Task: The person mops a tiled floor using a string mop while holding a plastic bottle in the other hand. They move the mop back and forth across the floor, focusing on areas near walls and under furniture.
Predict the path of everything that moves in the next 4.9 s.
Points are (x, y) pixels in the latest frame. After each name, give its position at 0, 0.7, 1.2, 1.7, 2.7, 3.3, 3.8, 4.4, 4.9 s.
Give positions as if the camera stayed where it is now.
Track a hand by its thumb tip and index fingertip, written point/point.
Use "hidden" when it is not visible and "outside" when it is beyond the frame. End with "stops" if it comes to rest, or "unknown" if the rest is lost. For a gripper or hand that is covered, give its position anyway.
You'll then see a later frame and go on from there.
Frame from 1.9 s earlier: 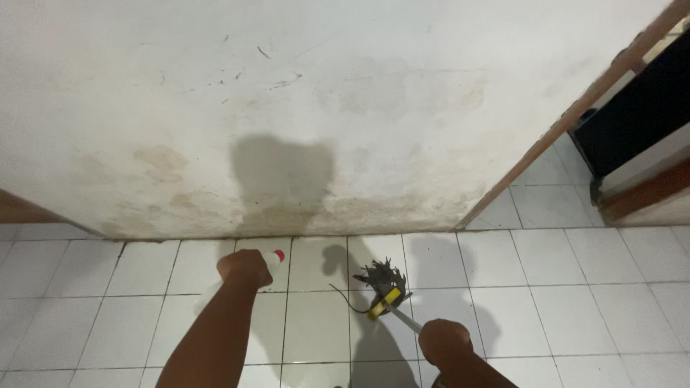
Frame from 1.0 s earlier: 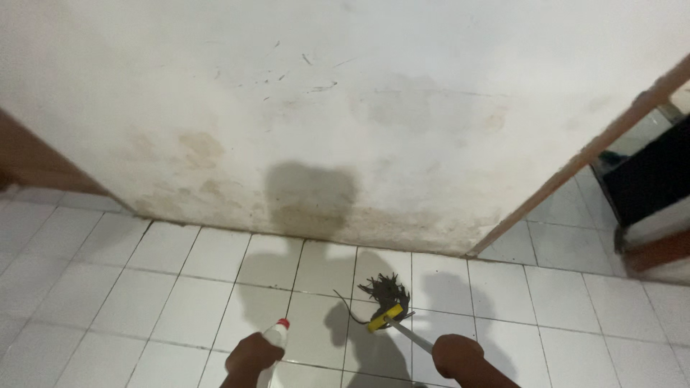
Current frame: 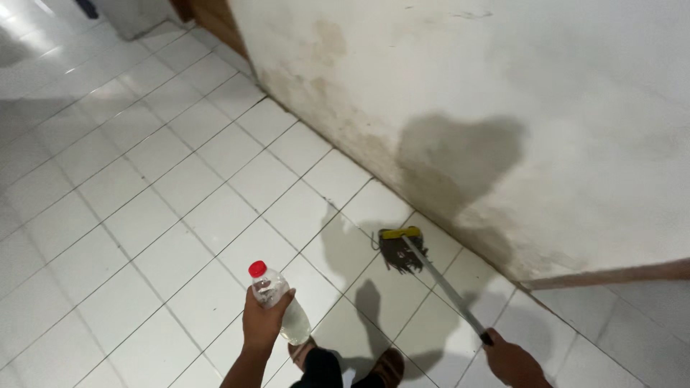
clear plastic bottle with red cap: (277, 300) (249, 319) (250, 312) (236, 321) (306, 332) (350, 355) (388, 324) (492, 230) (464, 240)
string mop with yellow clamp and grey handle: (411, 246) (343, 214) (431, 248) (346, 202) (438, 278) (501, 325) (485, 367) (487, 351) (485, 352)
left hand: (292, 292)/(273, 285) (265, 317)/(245, 304) (264, 313)/(244, 299) (252, 322)/(231, 305) (320, 344)/(306, 319) (364, 367)/(346, 337) (400, 337)/(383, 297) (522, 260)/(528, 244) (450, 254)/(446, 236)
right hand: (485, 343)/(488, 338) (403, 279)/(405, 263) (471, 336)/(473, 339) (375, 272)/(385, 263) (451, 385)/(459, 374) outside outside outside outside

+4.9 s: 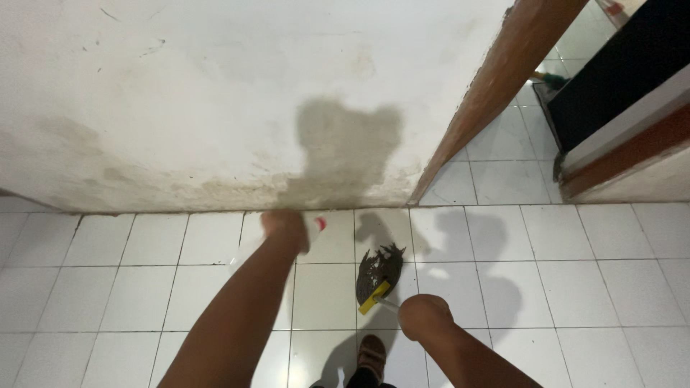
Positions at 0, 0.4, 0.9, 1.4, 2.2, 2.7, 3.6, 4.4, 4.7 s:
clear plastic bottle with red cap: (305, 228) (278, 303) (285, 342) (261, 380) (276, 371) (279, 383) outside outside outside
string mop with yellow clamp and grey handle: (381, 300) (382, 298) (374, 253) (424, 244) (327, 246) (414, 244) (307, 259) (275, 253) (233, 278)
left hand: (301, 248)/(290, 235) (289, 323)/(266, 301) (301, 345)/(277, 333) (277, 379)/(246, 367) (293, 373)/(266, 357) (296, 385)/(267, 369) outside/(220, 385) outside outside
right hand: (419, 332)/(421, 325) (450, 298)/(449, 293) (467, 306)/(468, 306) (485, 303)/(490, 304) (417, 297)/(419, 286) (476, 303)/(483, 294) (403, 324)/(396, 307) (297, 300)/(302, 286) (295, 333)/(294, 314)

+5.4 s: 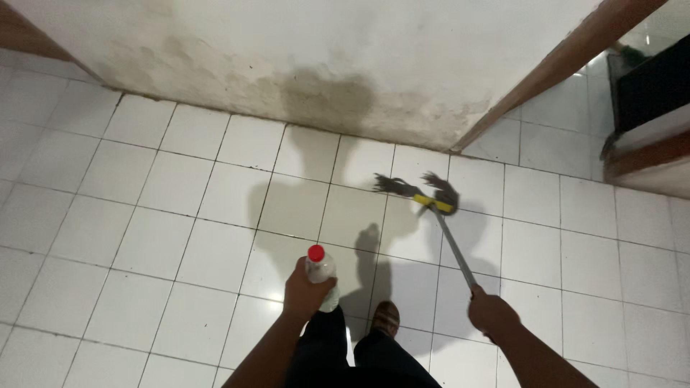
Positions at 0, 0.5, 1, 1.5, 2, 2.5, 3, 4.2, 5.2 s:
clear plastic bottle with red cap: (321, 274) (298, 297) (312, 297) (333, 288) (326, 283) (320, 284) (323, 272) (315, 281) (285, 265)
string mop with yellow clamp and grey handle: (439, 217) (332, 223) (386, 216) (439, 237) (407, 217) (383, 220) (380, 209) (427, 183) (427, 190)
left hand: (335, 280)/(314, 258) (312, 300)/(287, 282) (327, 301)/(305, 283) (346, 296)/(322, 274) (341, 290)/(321, 270) (334, 290)/(316, 272) (336, 273)/(319, 258) (327, 283)/(301, 270) (299, 271)/(281, 252)
right hand: (474, 298)/(478, 287) (383, 306)/(375, 281) (471, 289)/(465, 272) (548, 262)/(549, 261) (533, 223)/(524, 211) (440, 275)/(431, 255) (439, 278)/(433, 256) (457, 246)/(461, 241) (452, 264)/(452, 250)

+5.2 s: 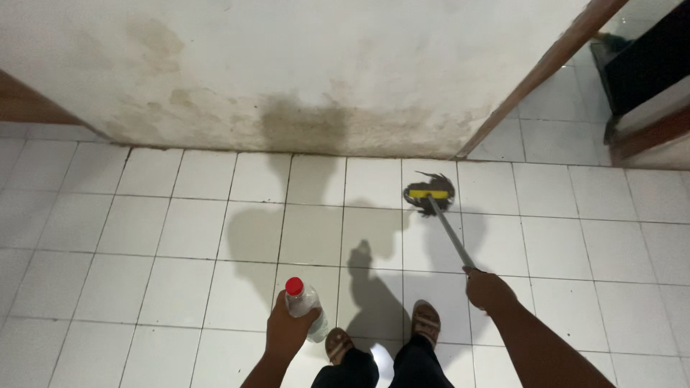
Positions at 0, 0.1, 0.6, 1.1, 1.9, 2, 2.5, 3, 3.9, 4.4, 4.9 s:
clear plastic bottle with red cap: (305, 305) (310, 304) (324, 307) (371, 285) (374, 293) (373, 294) (354, 301) (326, 305) (314, 330) (337, 346) (357, 370)
string mop with yellow clamp and grey handle: (436, 207) (438, 209) (378, 193) (458, 184) (418, 204) (435, 205) (413, 223) (357, 244) (319, 274) (456, 282) (388, 310)
left hand: (319, 310)/(299, 292) (324, 309)/(302, 291) (338, 312)/(316, 296) (389, 294)/(361, 273) (390, 300)/(364, 278) (388, 300)/(362, 279) (369, 306)/(345, 288) (336, 313)/(313, 292) (323, 340)/(302, 314) (346, 356)/(326, 327) (367, 383)/(346, 348)
right hand: (473, 280)/(470, 265) (463, 277)/(461, 262) (447, 260)/(433, 248) (513, 252)/(501, 238) (494, 286)/(483, 280) (510, 288)/(500, 277) (438, 301)/(434, 289) (442, 327)/(436, 315) (395, 364)/(386, 354) (512, 384)/(507, 369) outside

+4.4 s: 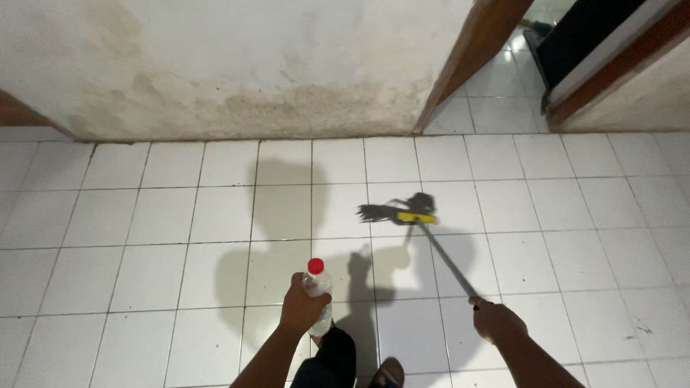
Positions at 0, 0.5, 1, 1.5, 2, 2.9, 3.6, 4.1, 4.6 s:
clear plastic bottle with red cap: (318, 289) (339, 307) (331, 353) (323, 355) (321, 312) (332, 298) (319, 376) outside outside
string mop with yellow clamp and grey handle: (424, 228) (364, 257) (394, 271) (377, 275) (332, 262) (343, 258) (407, 299) (333, 379) (406, 356)
left hand: (327, 295)/(307, 274) (349, 315)/(327, 289) (345, 361)/(320, 336) (340, 362)/(309, 341) (331, 319)/(307, 300) (341, 305)/(320, 285) (332, 384)/(305, 362) outside outside
right hand: (479, 307)/(475, 298) (413, 341)/(406, 327) (482, 355)/(477, 342) (431, 366)/(418, 338) (441, 332)/(435, 328) (412, 358)/(397, 335) outside/(450, 366) outside outside

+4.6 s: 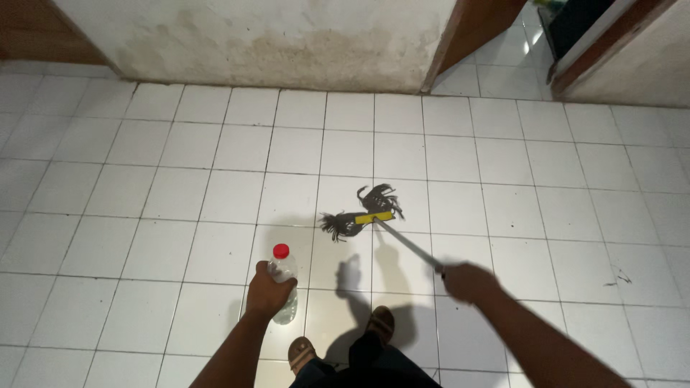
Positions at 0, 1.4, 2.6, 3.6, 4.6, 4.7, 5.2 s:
clear plastic bottle with red cap: (284, 277) (295, 234) (277, 272) (259, 295) (279, 317) (282, 318) (300, 321)
string mop with yellow clamp and grey handle: (382, 224) (338, 205) (372, 191) (370, 219) (388, 253) (391, 260) (294, 268)
left hand: (295, 280)/(270, 265) (308, 219)/(285, 208) (290, 254)/(268, 246) (273, 278)/(256, 267) (296, 302)/(279, 286) (300, 304)/(282, 288) (319, 308)/(298, 288)
right hand: (448, 279)/(442, 271) (395, 261)/(400, 265) (393, 253)/(392, 248) (387, 291)/(388, 284) (423, 346)/(415, 331) (401, 340)/(400, 333) (362, 364)/(352, 354)

